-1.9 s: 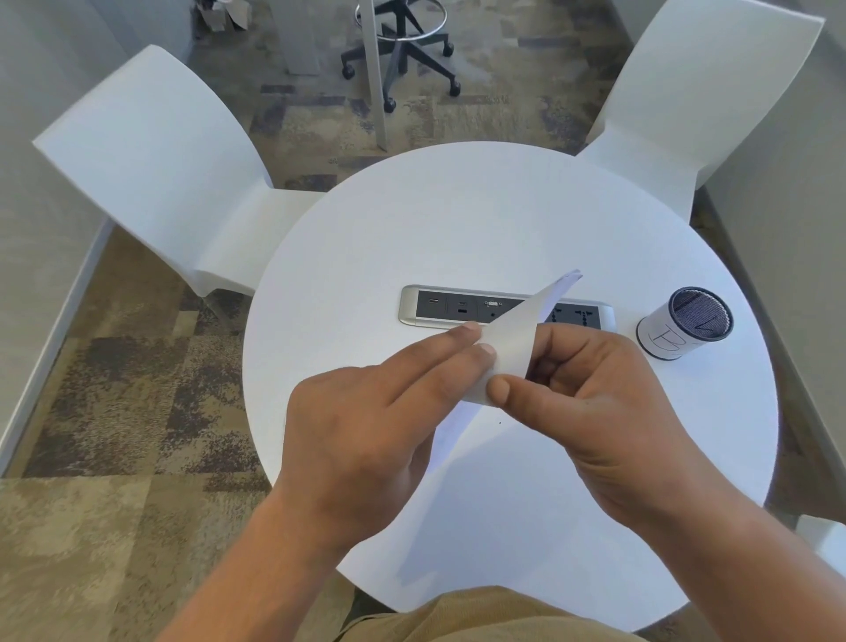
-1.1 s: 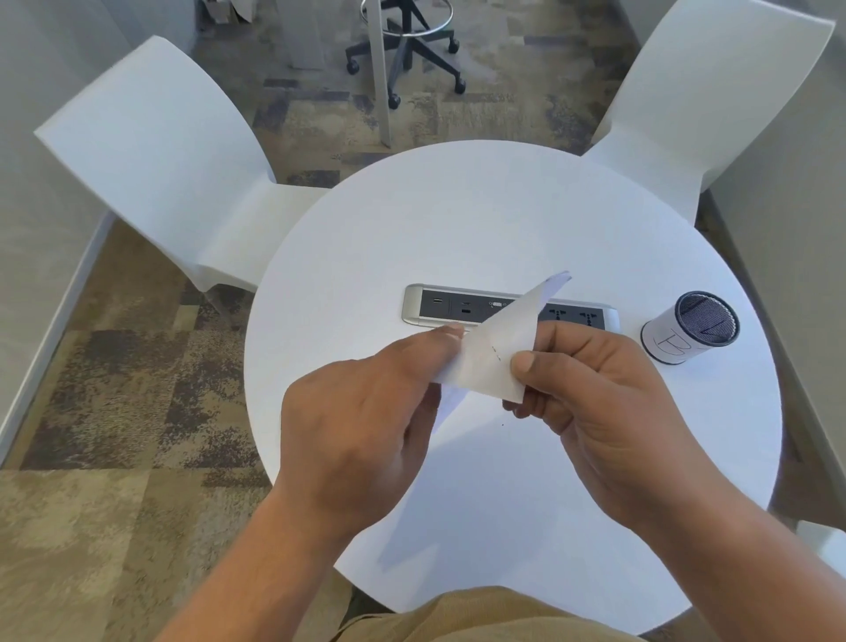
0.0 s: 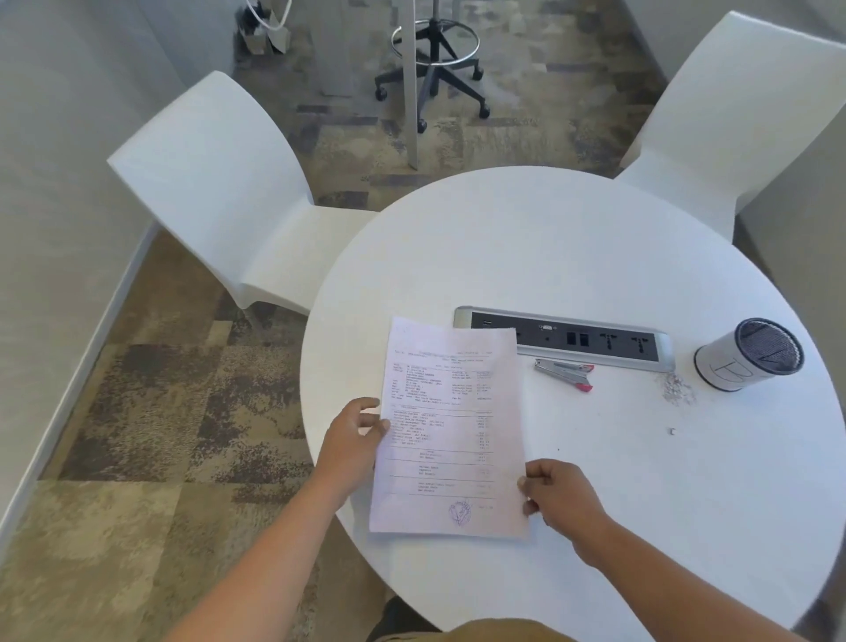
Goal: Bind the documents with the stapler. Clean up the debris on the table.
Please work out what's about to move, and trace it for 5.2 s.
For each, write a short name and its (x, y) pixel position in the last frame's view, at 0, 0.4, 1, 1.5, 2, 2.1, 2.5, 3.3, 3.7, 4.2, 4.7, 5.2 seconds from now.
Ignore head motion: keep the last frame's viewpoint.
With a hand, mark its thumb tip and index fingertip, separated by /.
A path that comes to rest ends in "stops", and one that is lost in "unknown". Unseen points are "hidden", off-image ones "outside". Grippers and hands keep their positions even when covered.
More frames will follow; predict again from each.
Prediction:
bunch of small staple debris: (678, 390) (678, 390) (678, 390) (678, 390) (669, 382) (668, 384) (665, 392) (660, 408) (657, 409) (663, 413) stops
left hand: (387, 418)/(385, 401) (391, 464)/(380, 424) (519, 470)/(495, 404) (559, 483)/(503, 397) stops
right hand: (526, 486)/(518, 492) (512, 493)/(513, 483) (542, 506)/(547, 449) (635, 433)/(657, 397) (675, 397)/(674, 373) (673, 394)/(669, 376) (669, 407)/(656, 389) (685, 429)/(667, 396) (662, 418)/(658, 405) (678, 409)/(669, 409) (686, 409)/(688, 403) (739, 367)/(747, 361)

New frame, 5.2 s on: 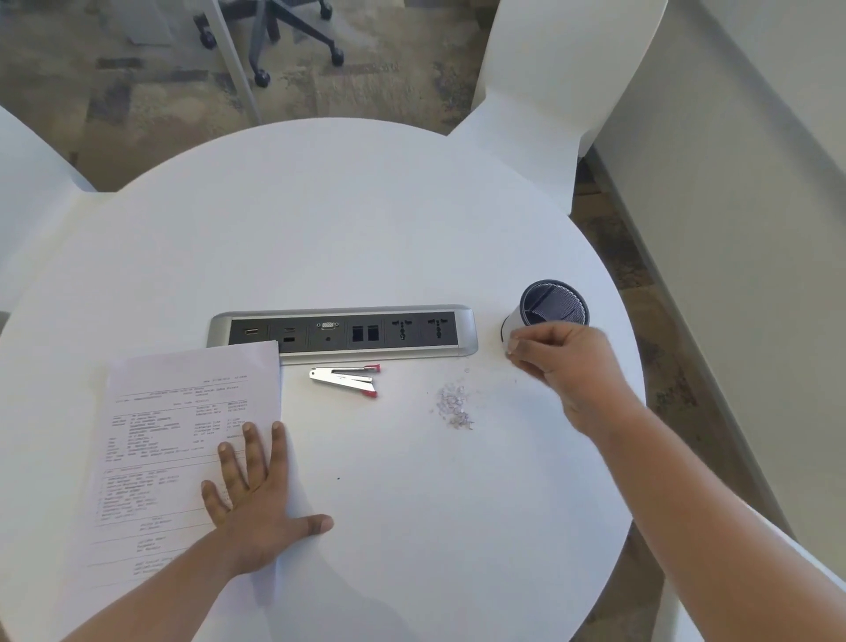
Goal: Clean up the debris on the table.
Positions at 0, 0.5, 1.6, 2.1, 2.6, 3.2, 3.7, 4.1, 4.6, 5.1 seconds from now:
left hand: (339, 521)/(270, 424) (349, 506)/(271, 423) (342, 521)/(271, 423) stops
right hand: (508, 349)/(513, 342) (584, 292)/(559, 293) (522, 408)/(513, 365) (480, 412)/(466, 362) (486, 406)/(464, 396) (446, 404)/(435, 399) (469, 409)/(461, 401) (448, 419)/(449, 422) (459, 426)/(456, 410) (469, 421)/(458, 423)

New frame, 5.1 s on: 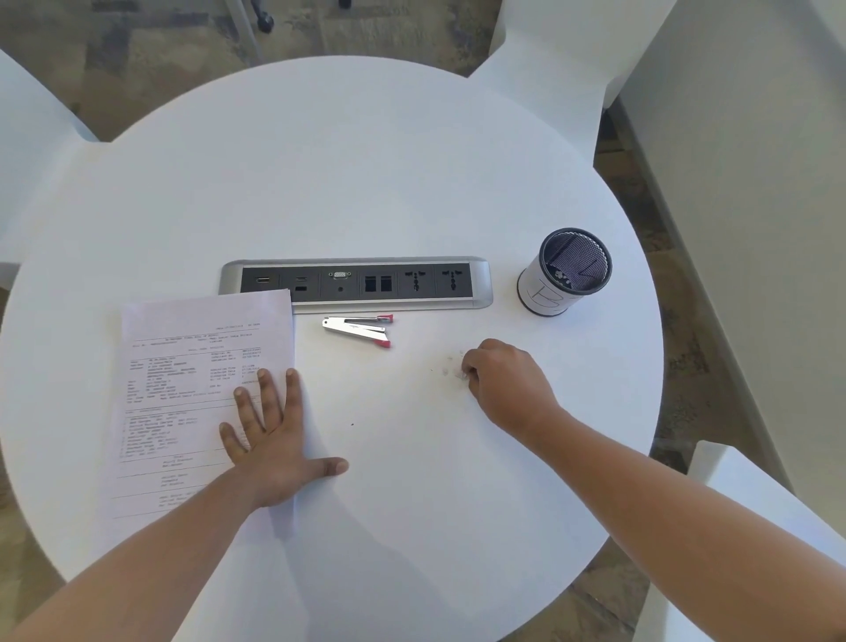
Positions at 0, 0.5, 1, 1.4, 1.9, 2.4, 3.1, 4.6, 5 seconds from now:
right hand: (482, 373)/(471, 375) (477, 353)/(468, 348) (580, 255)/(571, 253) (596, 246)/(570, 244) (592, 260)/(573, 261) (515, 291)/(500, 284) (499, 406)/(473, 373) (478, 389)/(466, 393) (481, 359)/(482, 354)

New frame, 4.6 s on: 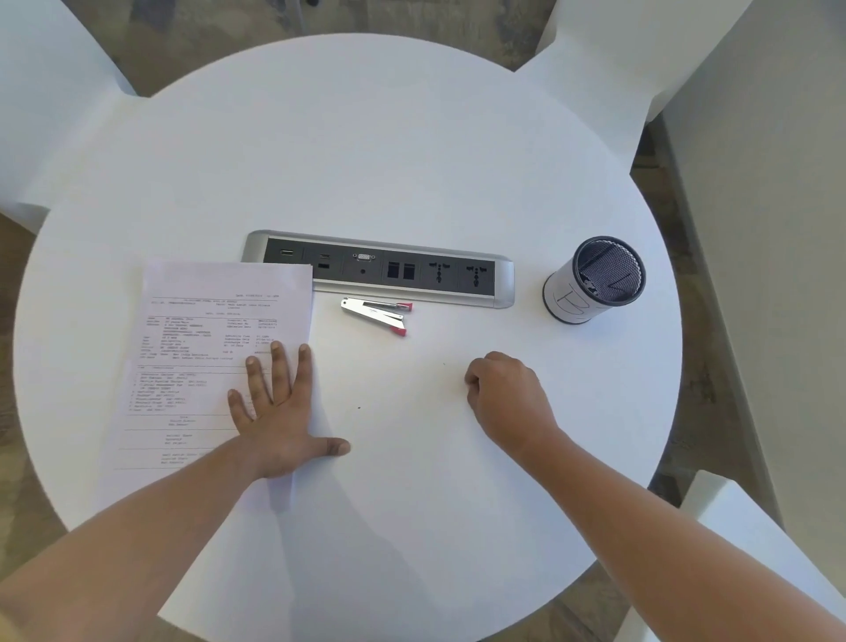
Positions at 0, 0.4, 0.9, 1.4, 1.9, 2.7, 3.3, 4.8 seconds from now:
right hand: (489, 389)/(476, 391) (498, 359)/(499, 354) (607, 260)/(611, 256) (634, 265)/(615, 254) (630, 247)/(628, 236) (510, 409)/(487, 399) (488, 406)/(485, 408) (524, 338)/(532, 337)

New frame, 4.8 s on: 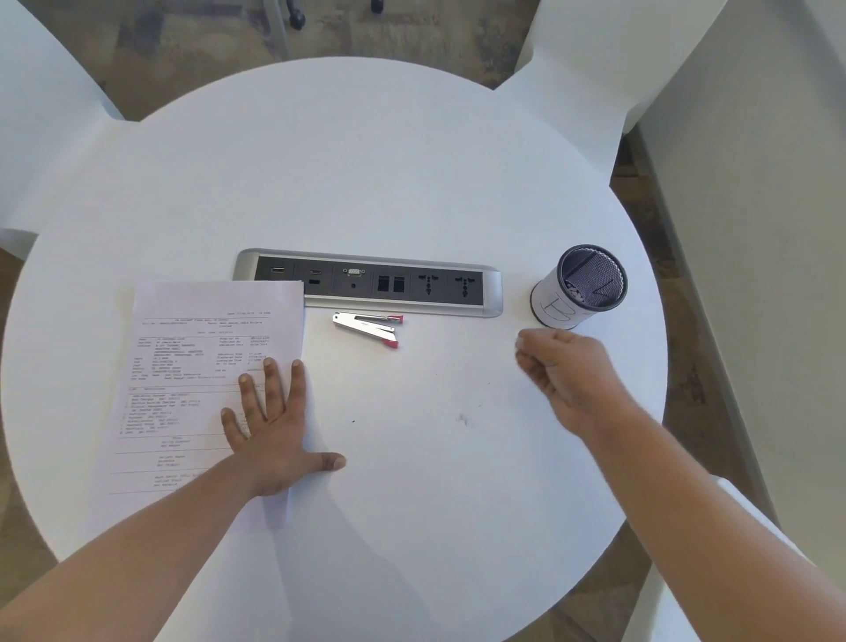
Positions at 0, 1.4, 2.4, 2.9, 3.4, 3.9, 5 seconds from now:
right hand: (513, 345)/(521, 343) (530, 334)/(514, 330) (462, 417)/(464, 419) (476, 424)/(458, 428) (455, 417)/(458, 416) (607, 286)/(607, 282) (468, 420)/(453, 413)

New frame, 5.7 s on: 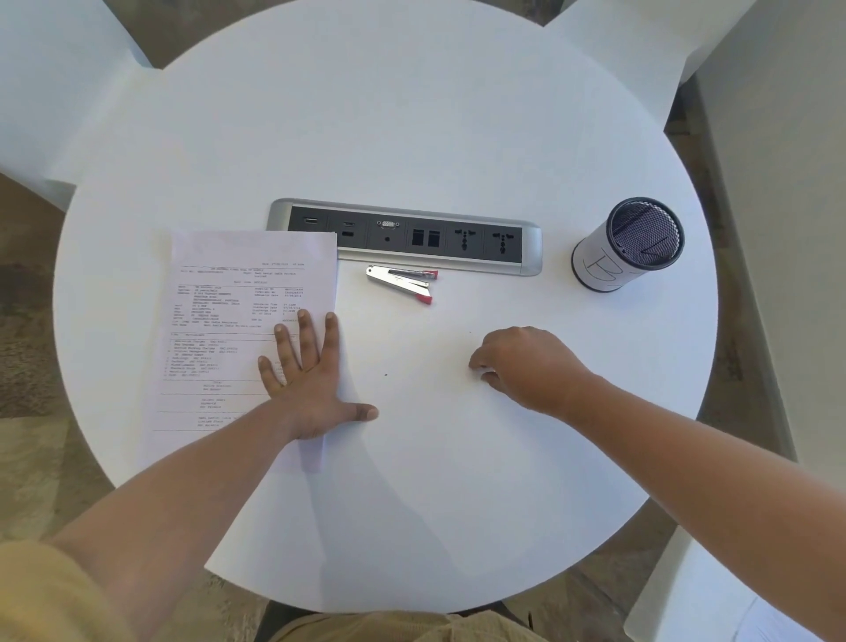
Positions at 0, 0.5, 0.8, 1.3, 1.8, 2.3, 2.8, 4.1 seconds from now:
left hand: (382, 417)/(329, 315) (383, 417)/(329, 315) (383, 415)/(329, 314) (382, 415)/(328, 315) (381, 413)/(324, 313) (382, 414)/(326, 312) (383, 413)/(328, 314) (290, 438)/(280, 372)
right hand: (487, 368)/(478, 370) (493, 359)/(495, 377) (487, 365)/(483, 369) (613, 267)/(617, 276) (668, 228)/(650, 239) (661, 236)/(643, 240) (570, 260)/(555, 277) (409, 439)/(467, 382)

